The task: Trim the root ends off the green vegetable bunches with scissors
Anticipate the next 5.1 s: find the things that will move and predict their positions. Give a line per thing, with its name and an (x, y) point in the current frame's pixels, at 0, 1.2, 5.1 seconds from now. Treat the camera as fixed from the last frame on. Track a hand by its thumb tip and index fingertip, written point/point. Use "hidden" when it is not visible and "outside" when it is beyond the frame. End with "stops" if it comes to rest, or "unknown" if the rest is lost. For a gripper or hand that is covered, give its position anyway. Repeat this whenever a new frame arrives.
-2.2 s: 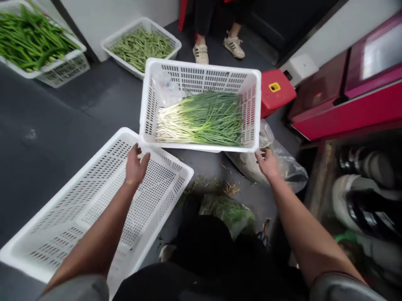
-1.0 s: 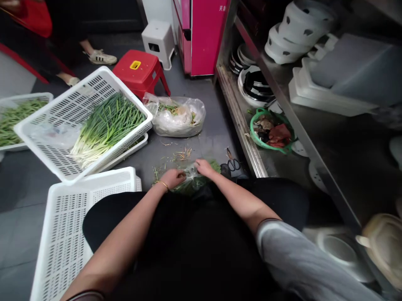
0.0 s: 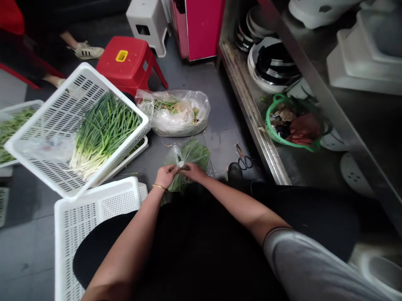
left hand: (180, 168)/(180, 172) (183, 173)/(185, 175) (186, 167)/(182, 154)
right hand: (181, 173)/(182, 171) (187, 173)/(188, 180) (198, 158)/(200, 157)

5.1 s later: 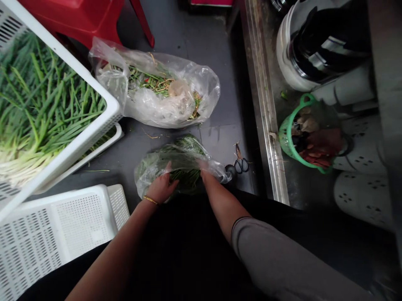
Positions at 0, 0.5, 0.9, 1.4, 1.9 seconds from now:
clear plastic bag of leafy greens: (179, 166) (179, 168) (177, 170) (178, 178) (178, 178)
large bunch of leafy greens: (182, 170) (183, 172) (181, 169) (174, 186) (119, 253)
left hand: (177, 181)/(171, 161) (176, 183)/(172, 166) (172, 177)/(165, 161) (162, 194)/(165, 179) (125, 247)/(116, 237)

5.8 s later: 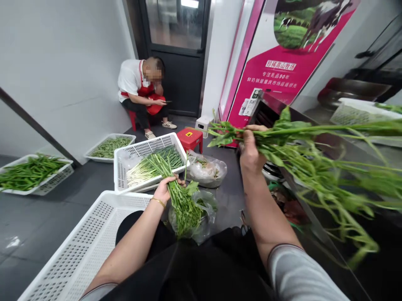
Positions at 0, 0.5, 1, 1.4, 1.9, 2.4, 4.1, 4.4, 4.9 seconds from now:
large bunch of leafy greens: (180, 199) (184, 194) (155, 193) (176, 194) (188, 205) hidden (192, 208) (189, 211) (191, 208)
small bunch of leafy greens: (295, 150) (202, 171) (245, 176) (238, 162) (229, 160) (241, 214) hidden hidden hidden
left hand: (175, 179)/(176, 177) (187, 185)/(188, 181) (147, 184)/(148, 183) (182, 186)/(183, 180) (187, 192)/(187, 189) unknown
right hand: (243, 133)/(241, 131) (197, 174)/(198, 172) (247, 165)/(245, 165) (228, 167)/(230, 168) (221, 159)/(222, 160) (193, 187)/(190, 181) (187, 191)/(177, 188) (189, 204)/(176, 203) (185, 161)/(189, 168)

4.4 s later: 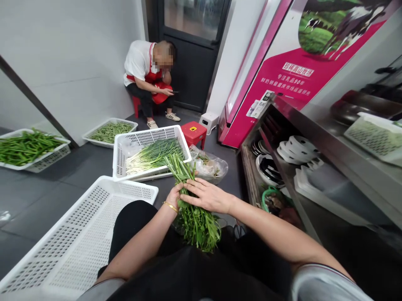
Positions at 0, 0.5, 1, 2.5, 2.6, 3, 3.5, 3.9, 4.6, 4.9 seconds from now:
large bunch of leafy greens: (193, 207) (195, 205) (187, 204) (187, 161) (185, 155) (161, 153) (173, 147) (195, 178) (192, 181) (196, 184)
left hand: (185, 183)/(192, 179) (191, 193)/(202, 183) (178, 185)/(185, 180) (187, 175)/(191, 180) (188, 174)/(193, 181) (169, 166)/(171, 163) (178, 168)/(179, 163) (197, 198)/(198, 191) (204, 202)/(202, 198) (206, 203)/(202, 202)
right hand: (195, 201)/(181, 198) (194, 156)/(196, 164) (253, 128)/(239, 130) unknown

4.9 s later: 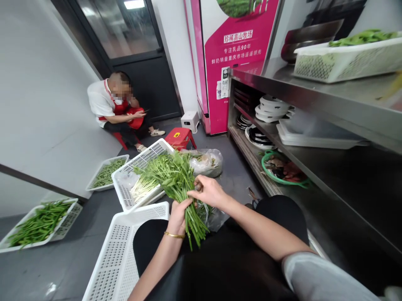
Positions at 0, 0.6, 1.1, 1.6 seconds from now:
clear plastic bag of leafy greens: (214, 214) (214, 214) (211, 206) (208, 196)
left hand: (194, 197)/(192, 197) (195, 197)/(195, 199) (197, 202)/(196, 205) (201, 204)/(198, 207)
right hand: (187, 192)/(195, 188) (194, 197)/(193, 198) (227, 196)/(230, 196) (217, 171)/(217, 171)

